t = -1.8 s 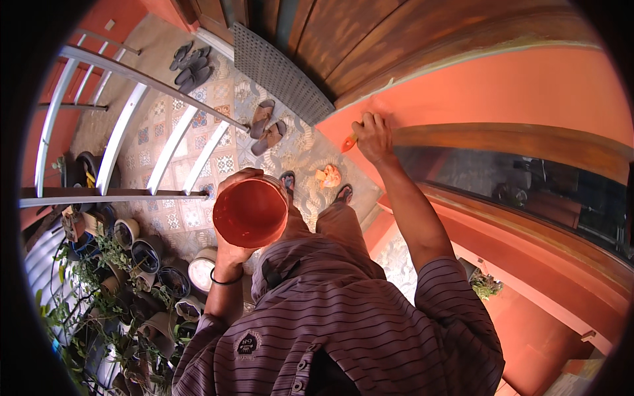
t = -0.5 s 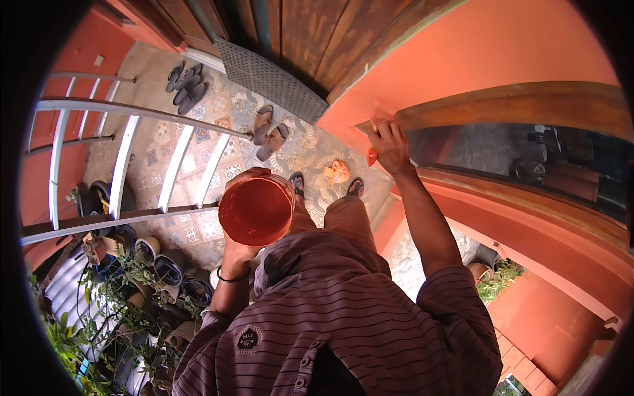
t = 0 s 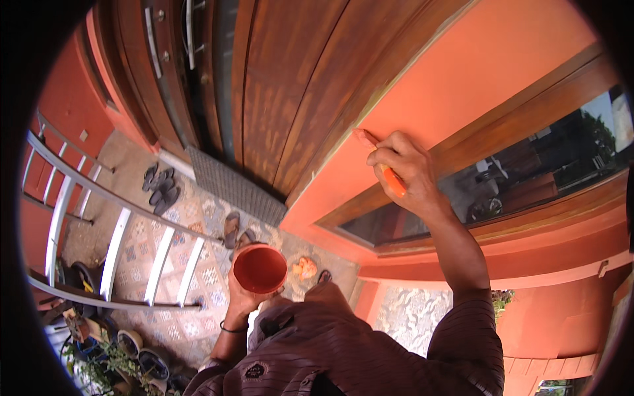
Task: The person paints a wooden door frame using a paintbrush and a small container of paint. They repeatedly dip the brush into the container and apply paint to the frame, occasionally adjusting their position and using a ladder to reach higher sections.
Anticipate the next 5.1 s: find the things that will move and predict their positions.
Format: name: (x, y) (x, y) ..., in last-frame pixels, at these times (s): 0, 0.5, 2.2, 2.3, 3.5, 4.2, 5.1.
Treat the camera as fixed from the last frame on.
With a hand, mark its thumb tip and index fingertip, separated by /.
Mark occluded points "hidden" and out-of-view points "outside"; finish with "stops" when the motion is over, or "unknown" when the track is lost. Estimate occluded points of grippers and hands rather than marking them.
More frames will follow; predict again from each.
small orange paint cup: (260, 269) (256, 258) (380, 288) (383, 290) (372, 302) hidden (386, 311)
orange-handled paintbrush: (379, 160) (550, 30) (600, 236) (594, 237) (490, 267) (517, 250) (423, 291)
left hand: (282, 288)/(256, 250) (279, 281)/(256, 242) (387, 312)/(383, 277) (392, 313)/(385, 278) (385, 326)/(373, 287) unknown
right hand: (381, 165)/(375, 162) (541, 19)/(539, 9) (603, 230)/(606, 230) (595, 235)/(597, 233) (487, 271)/(490, 269) (509, 251)/(513, 250) (429, 287)/(424, 286)

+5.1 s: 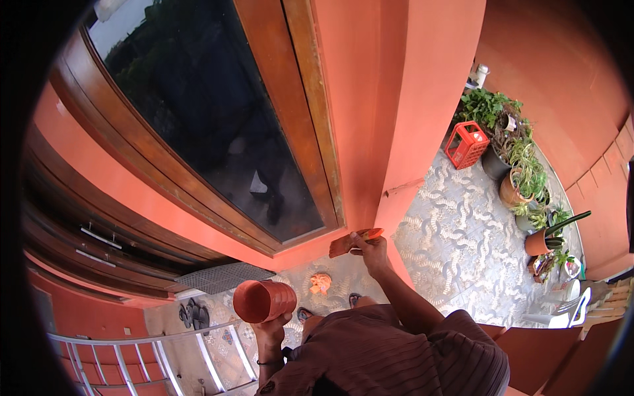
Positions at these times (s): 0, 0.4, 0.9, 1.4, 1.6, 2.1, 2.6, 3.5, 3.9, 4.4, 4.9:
small orange paint cup: (263, 301) (278, 306) (269, 291) (269, 283) (270, 278) (255, 294) (245, 335) outside (232, 384) (250, 332) (253, 320)
orange-handled paintbrush: (355, 241) (351, 260) (278, 295) (261, 303) (257, 307) (249, 314) (246, 354) outside (227, 395) (234, 328) (238, 311)
aluminium stepladder: (154, 364) (154, 364) (154, 364) (154, 364) (154, 364) (154, 364) (154, 364) (154, 364) (154, 364) (154, 364) (132, 354)
left hand: (290, 315)/(263, 287) (301, 320)/(263, 293) (282, 298)/(252, 290) (277, 297)/(242, 297) (277, 307)/(239, 311) (288, 359)/(276, 362) outside outside outside (186, 369)/(166, 367) (183, 376)/(181, 376)
right hand: (355, 233)/(353, 234) (340, 263)/(342, 263) (281, 275)/(281, 274) (262, 278)/(260, 283) (259, 281)/(256, 285) (242, 288)/(238, 297) (235, 333)/(235, 342) outside (217, 376)/(217, 384) (238, 313)/(234, 321) (245, 299)/(241, 304)

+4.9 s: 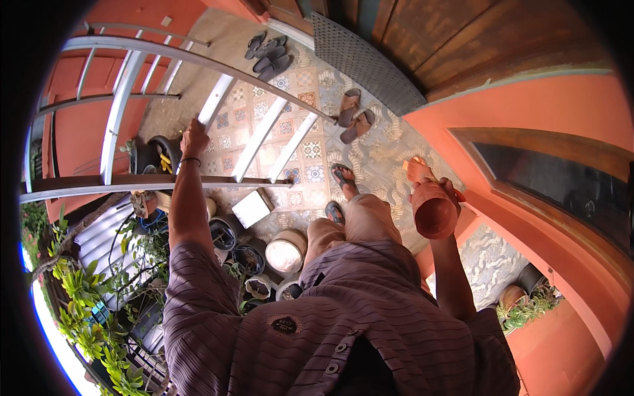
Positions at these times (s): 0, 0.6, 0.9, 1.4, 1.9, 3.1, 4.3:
small orange paint cup: (434, 211) (443, 248) (453, 254) (486, 267) (500, 268) (502, 251) (512, 257)
orange-handled paintbrush: (423, 176) (432, 217) (446, 227) (484, 244) (498, 245) (495, 229) (509, 234)
aluminium stepladder: (183, 111) (194, 152) (218, 161) (275, 207) (330, 233) (366, 349) (403, 322)
left hand: (203, 128)/(199, 124) (211, 169)/(204, 157) (239, 183)/(231, 170) (305, 223)/(298, 212) (361, 248)/(358, 238) (420, 298)/(393, 303) (439, 302)/(409, 300)
right hand: (452, 186)/(442, 182) (460, 226)/(451, 226) (470, 234)/(463, 235) (502, 252)/(497, 248) (515, 250)/(510, 250) (513, 233)/(507, 232) (526, 242)/(521, 239)

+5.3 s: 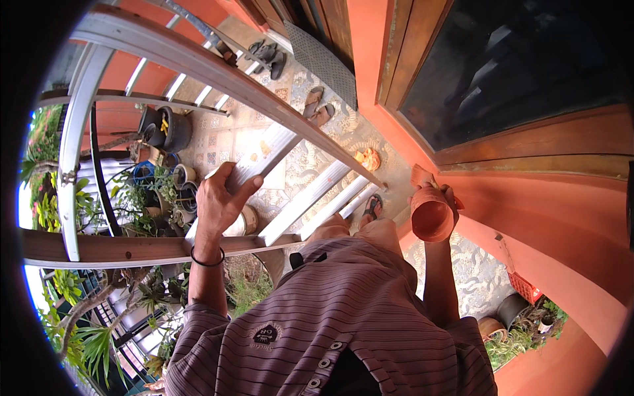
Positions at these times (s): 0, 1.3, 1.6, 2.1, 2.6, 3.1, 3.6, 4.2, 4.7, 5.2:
small orange paint cup: (432, 216) (427, 201) (429, 193) (434, 190) (426, 188) (409, 160) (416, 152) (433, 137) (444, 151) (457, 139)
orange-handled paintbrush: (426, 180) (421, 168) (421, 157) (420, 157) (415, 155) (404, 133) (410, 119) (419, 97) (434, 110) (445, 81)
aluminium stepladder: (188, 153) (184, 151) (188, 152) (201, 166) hidden hidden hidden hidden hidden hidden
left hand: (260, 180)/(237, 179) (246, 180)/(228, 175) (254, 180)/(237, 173) (262, 193)/(245, 175) (272, 195)/(249, 169) (275, 200)/(247, 192) (279, 195)/(254, 190) (269, 190)/(266, 188) (278, 181)/(272, 176) (287, 182)/(265, 188)
right hand: (452, 190)/(440, 188) (447, 178)/(439, 174) (446, 162)/(437, 169) (450, 163)/(439, 161) (447, 164)/(435, 162) (432, 139)/(421, 140) (434, 120)/(431, 129) (456, 101)/(446, 105) (478, 126)/(461, 118) (498, 109)/(482, 91)

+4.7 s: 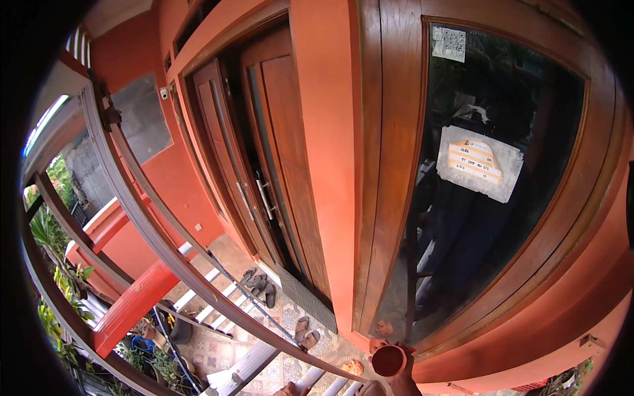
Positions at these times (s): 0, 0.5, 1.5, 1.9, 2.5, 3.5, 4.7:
small orange paint cup: (389, 360) (389, 358) (365, 349) (357, 346) (364, 339) (367, 351) (466, 349)
orange-handled paintbrush: (380, 345) (380, 338) (363, 322) (359, 317) (372, 305) (407, 321) (444, 313)
left hand: (300, 389)/(295, 387) (310, 389)/(293, 393) (259, 332)/(248, 321) (265, 333)/(264, 334) (275, 360)/(284, 369) (364, 310)/(394, 329) (356, 256)/(400, 289)
right hand: (404, 343)/(394, 344) (405, 338)/(395, 337) (384, 322)/(377, 325) (379, 314)/(372, 323) (396, 306)/(385, 305) (398, 320)/(395, 319) (488, 335)/(470, 316)

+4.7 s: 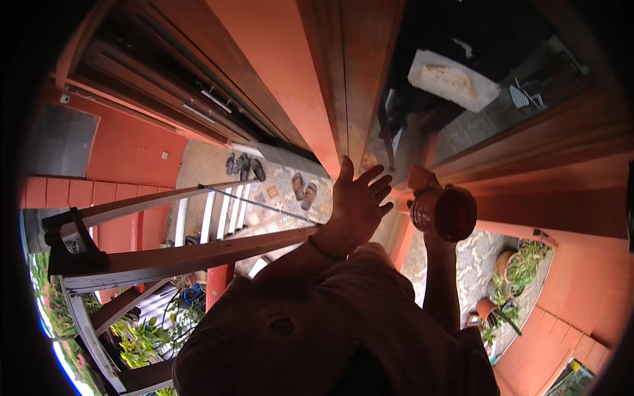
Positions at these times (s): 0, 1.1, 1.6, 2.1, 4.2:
small orange paint cup: (445, 214) (432, 212) (431, 206) (406, 201) (374, 204)
orange-handled paintbrush: (424, 182) (415, 187) (414, 189) (430, 203) hidden
right hand: (461, 205)/(445, 185) (452, 201)/(431, 190) (446, 196)/(424, 184) (423, 197)/(412, 181) unknown

